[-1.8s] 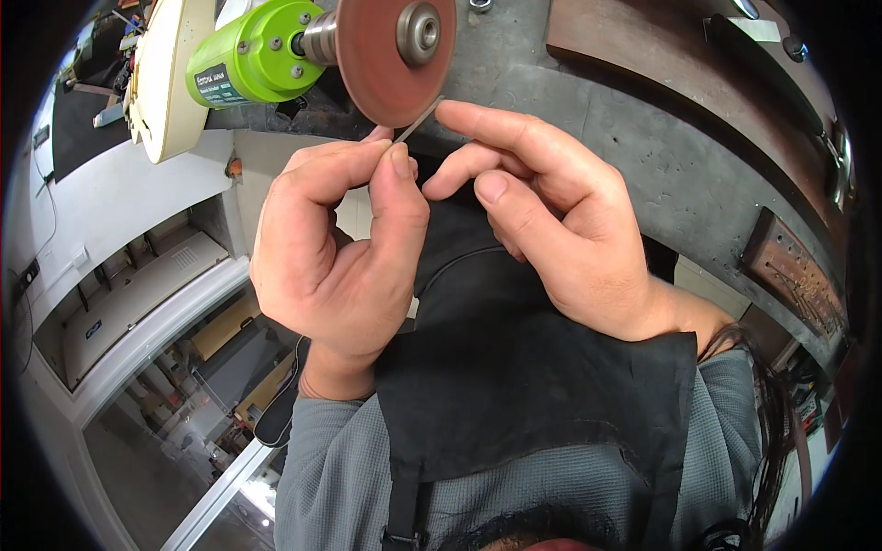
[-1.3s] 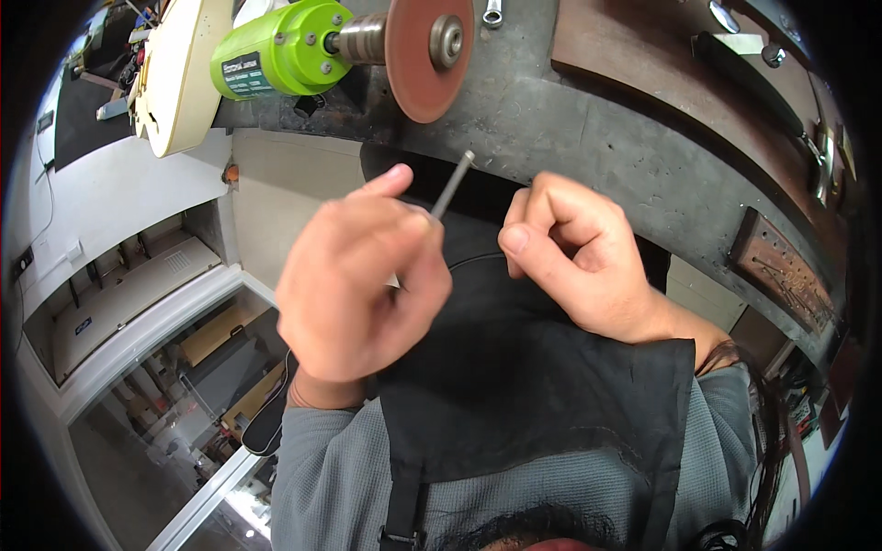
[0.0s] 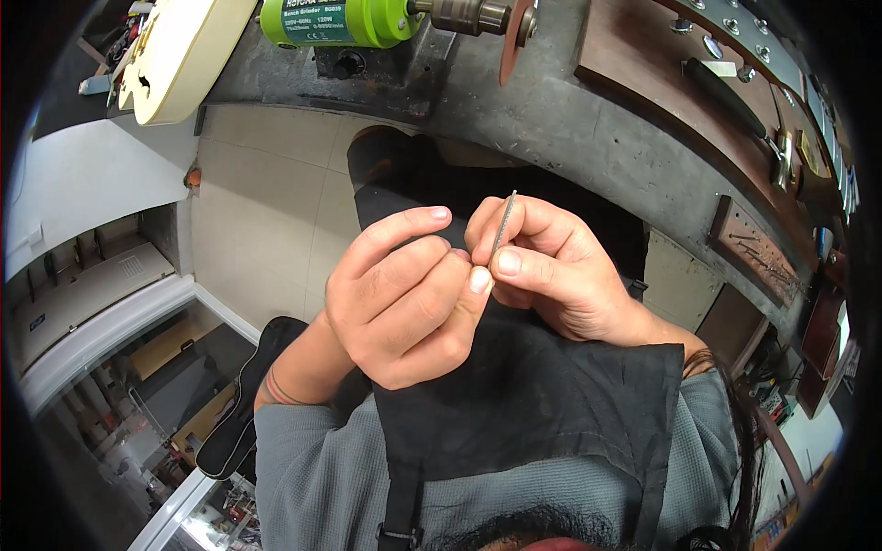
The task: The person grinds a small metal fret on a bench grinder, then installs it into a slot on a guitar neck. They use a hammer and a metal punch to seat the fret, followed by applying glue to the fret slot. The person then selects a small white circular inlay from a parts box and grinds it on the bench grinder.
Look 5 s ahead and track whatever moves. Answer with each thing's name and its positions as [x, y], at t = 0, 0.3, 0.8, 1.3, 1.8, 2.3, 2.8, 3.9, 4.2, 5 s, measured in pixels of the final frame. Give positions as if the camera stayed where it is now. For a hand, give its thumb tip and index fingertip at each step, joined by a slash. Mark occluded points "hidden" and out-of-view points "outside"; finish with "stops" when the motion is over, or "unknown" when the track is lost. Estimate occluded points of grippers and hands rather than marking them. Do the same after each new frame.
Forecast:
small metal fret wire: [502, 230] [524, 213] [496, 215] [494, 211] [499, 197] [496, 215] [502, 225] [498, 234] [500, 238] [598, 264]
left hand: [477, 270]/[474, 283] [367, 138]/[347, 119] [358, 83]/[338, 68] [358, 68]/[338, 101] [352, 63]/[338, 97] [453, 229]/[475, 200] [431, 229]/[434, 223] [476, 239]/[471, 234] [484, 248]/[475, 240] [589, 253]/[596, 254]
right hand: [497, 253]/[492, 260] [507, 238]/[523, 243] [495, 235]/[501, 228] [494, 228]/[496, 227] [512, 214]/[517, 209] [515, 230]/[525, 218] [523, 240]/[536, 229] [518, 246]/[525, 231] [519, 246]/[534, 235] [595, 283]/[616, 284]

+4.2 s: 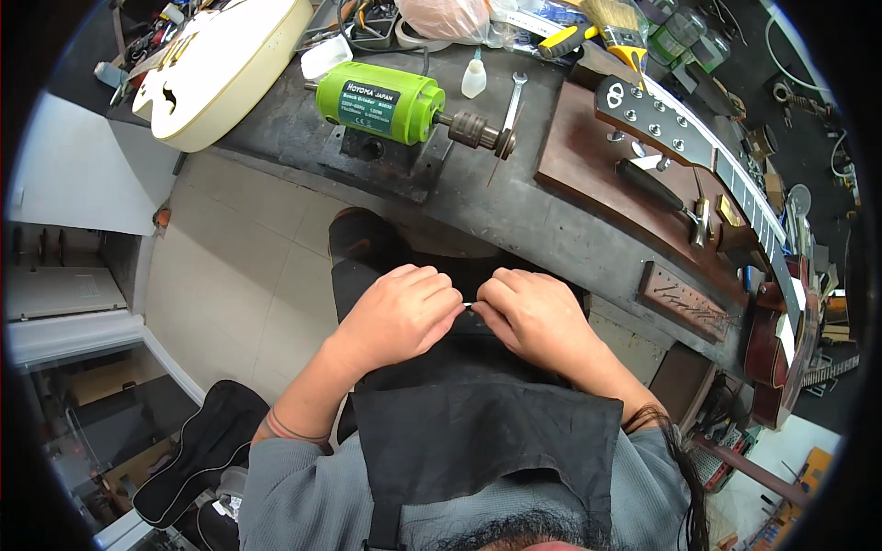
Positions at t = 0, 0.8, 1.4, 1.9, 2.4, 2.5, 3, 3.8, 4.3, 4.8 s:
small metal fret wire: [467, 304] [547, 319] [684, 314] [733, 349] [778, 266] [775, 269] stops
left hand: [453, 313]/[447, 306] [539, 311]/[545, 312] [688, 282]/[686, 290] [738, 331]/[737, 333] [714, 279]/[720, 264] [712, 282]/[719, 267] [722, 287]/[730, 270] [720, 286]/[724, 268] [715, 288]/[725, 265] [711, 289]/[727, 260]
right hand: [482, 311]/[494, 302] [545, 333]/[561, 334] [668, 342]/[708, 263] [716, 367]/[755, 313] [773, 289]/[787, 249] [770, 293]/[783, 251] [763, 297]/[777, 251] stops

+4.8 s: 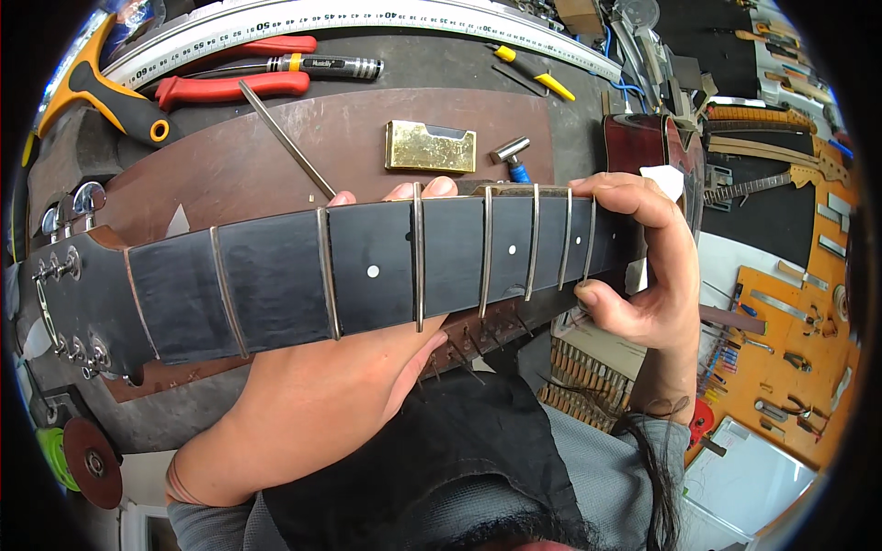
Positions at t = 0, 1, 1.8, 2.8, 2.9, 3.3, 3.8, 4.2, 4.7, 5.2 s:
small metal fret wire: [593, 240] [594, 240] [570, 265] [543, 253] [540, 250] [541, 250] [547, 254] [545, 242] [533, 264] [533, 239]
blue-handled metal fret punch: [517, 168] [517, 168] [517, 168] [585, 126] [597, 120] [659, 86] [601, 183] [549, 273] [570, 287] [532, 294]
right hand: [577, 288]/[598, 192] [570, 293]/[594, 192] [561, 302]/[588, 220] [547, 286]/[586, 220] [545, 286]/[580, 218] [545, 290]/[580, 214] [552, 290]/[587, 219] [551, 285]/[587, 220] [543, 280]/[580, 215] [541, 283]/[576, 214]

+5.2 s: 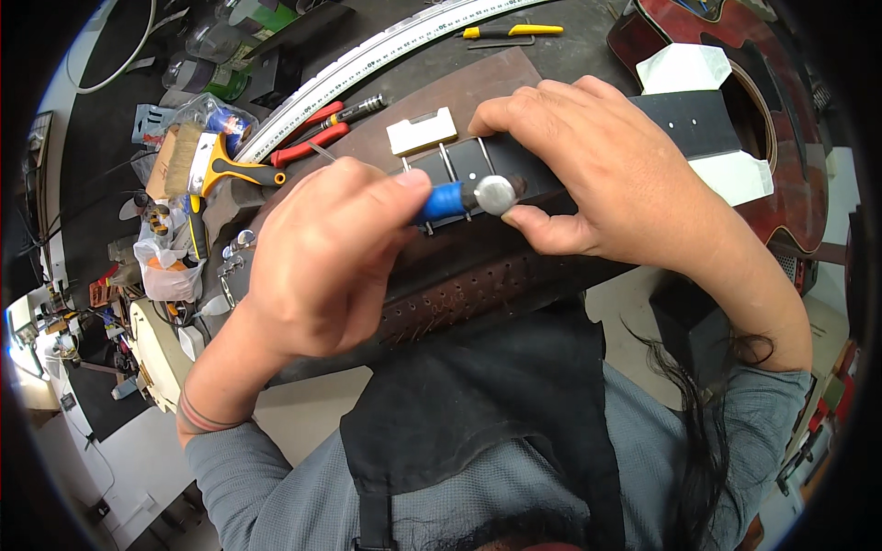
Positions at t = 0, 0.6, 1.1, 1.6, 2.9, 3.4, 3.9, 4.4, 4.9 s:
small metal fret wire: [491, 165] [492, 170] [496, 184] [496, 180] [486, 172] stops
blue-handled metal fret punch: [445, 201] [470, 194] [405, 171] [410, 147] [411, 221] [408, 180] [311, 241] [352, 280] [328, 249]
left hand: [394, 237]/[433, 180] [382, 228]/[449, 178] [387, 200]/[415, 152] [368, 182]/[393, 135] [382, 233]/[434, 190] [375, 199]/[388, 146] [446, 242]/[364, 189] [485, 244]/[406, 198] [464, 249]/[344, 201]
right hand: [538, 205]/[493, 128] [532, 206]/[494, 127] [532, 210]/[491, 127] [535, 218]/[496, 127] [550, 193]/[494, 127] [559, 197]/[513, 128] [573, 300]/[576, 286] [576, 285]/[574, 259] [569, 284]/[566, 258]

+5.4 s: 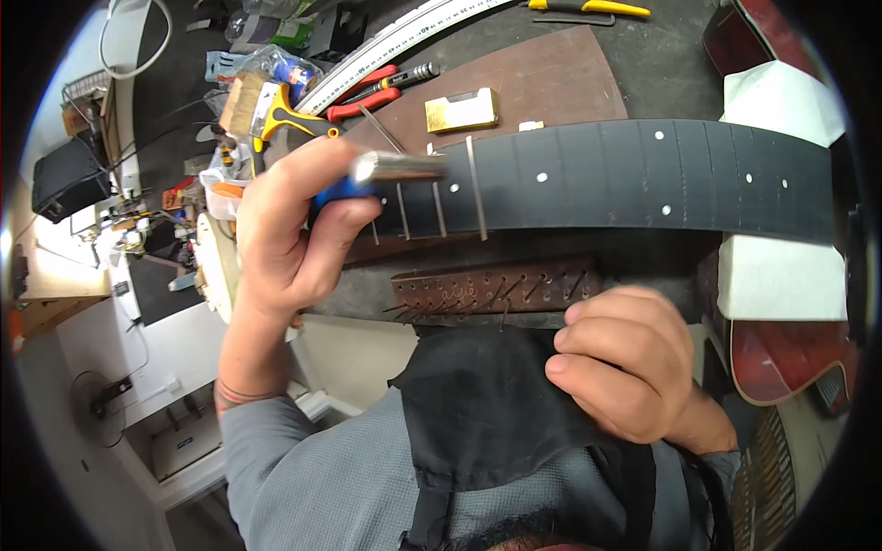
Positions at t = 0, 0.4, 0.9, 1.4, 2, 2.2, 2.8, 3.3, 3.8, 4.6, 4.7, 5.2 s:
blue-handled metal fret punch: [345, 190] [437, 170] [492, 134] [532, 172] [513, 54] [508, 90] [441, 263] [400, 370] [585, 190] hidden hidden hidden
black-handled steel hammer: hidden hidden hidden hidden hidden hidden [308, 267] [308, 267] [368, 237] [562, 238] [580, 231] [652, 274]
left hand: [369, 203]/[360, 160] [389, 185]/[414, 142] [470, 216]/[491, 184] [482, 226]/[506, 197] [475, 210]/[497, 181] [475, 207]/[495, 176] [304, 231]/[294, 185] [431, 386]/[398, 385] [371, 254]/[368, 231] [512, 238]/[523, 183] [535, 226]/[547, 174] [564, 200]/[579, 154]
right hand: [566, 363]/[562, 349] [551, 231]/[567, 115] [551, 227]/[599, 102] [575, 234]/[627, 98] [567, 230]/[606, 101] [571, 229]/[611, 104] [553, 233]/[580, 104] [377, 393]/[365, 334] [591, 225]/[582, 179] [580, 235]/[563, 185] [581, 237]/[564, 186] [581, 248]/[561, 200]

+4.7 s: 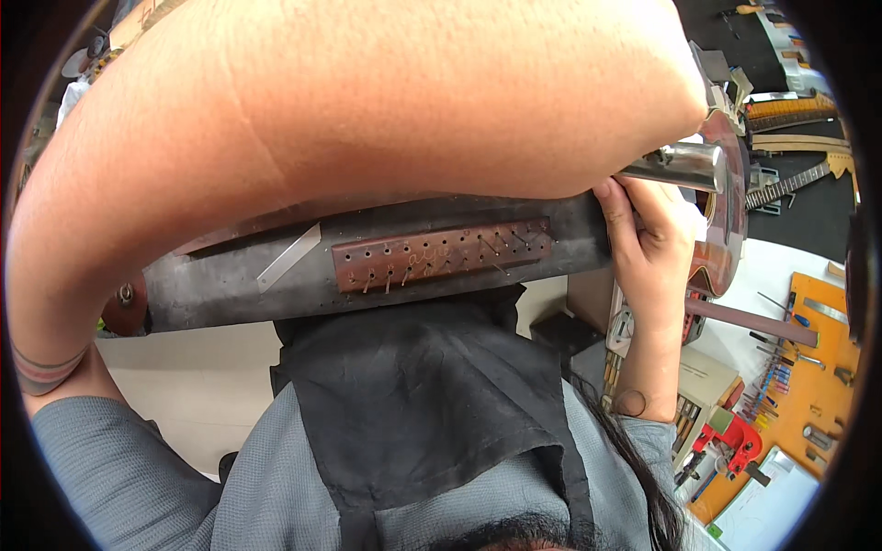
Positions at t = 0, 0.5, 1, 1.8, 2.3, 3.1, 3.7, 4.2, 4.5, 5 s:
blue-handled metal fret punch: hidden hidden [609, 180] [606, 166] [603, 157] [598, 121] [597, 116] [595, 115] [595, 114] [643, 86]
black-handled steel hammer: [671, 164] [693, 182] [705, 116] hidden hidden hidden hidden hidden hidden hidden
left hand: [603, 168]/[606, 141] [609, 158]/[613, 136] [634, 128]/[637, 113] unknown
right hand: [602, 184]/[599, 152] [601, 191]/[597, 159] [593, 200]/[617, 165] [587, 198]/[614, 158] [580, 188]/[618, 114] [582, 189]/[621, 100] [583, 185]/[617, 96] [583, 189]/[617, 93] [586, 194]/[610, 91] [628, 144]/[648, 67]

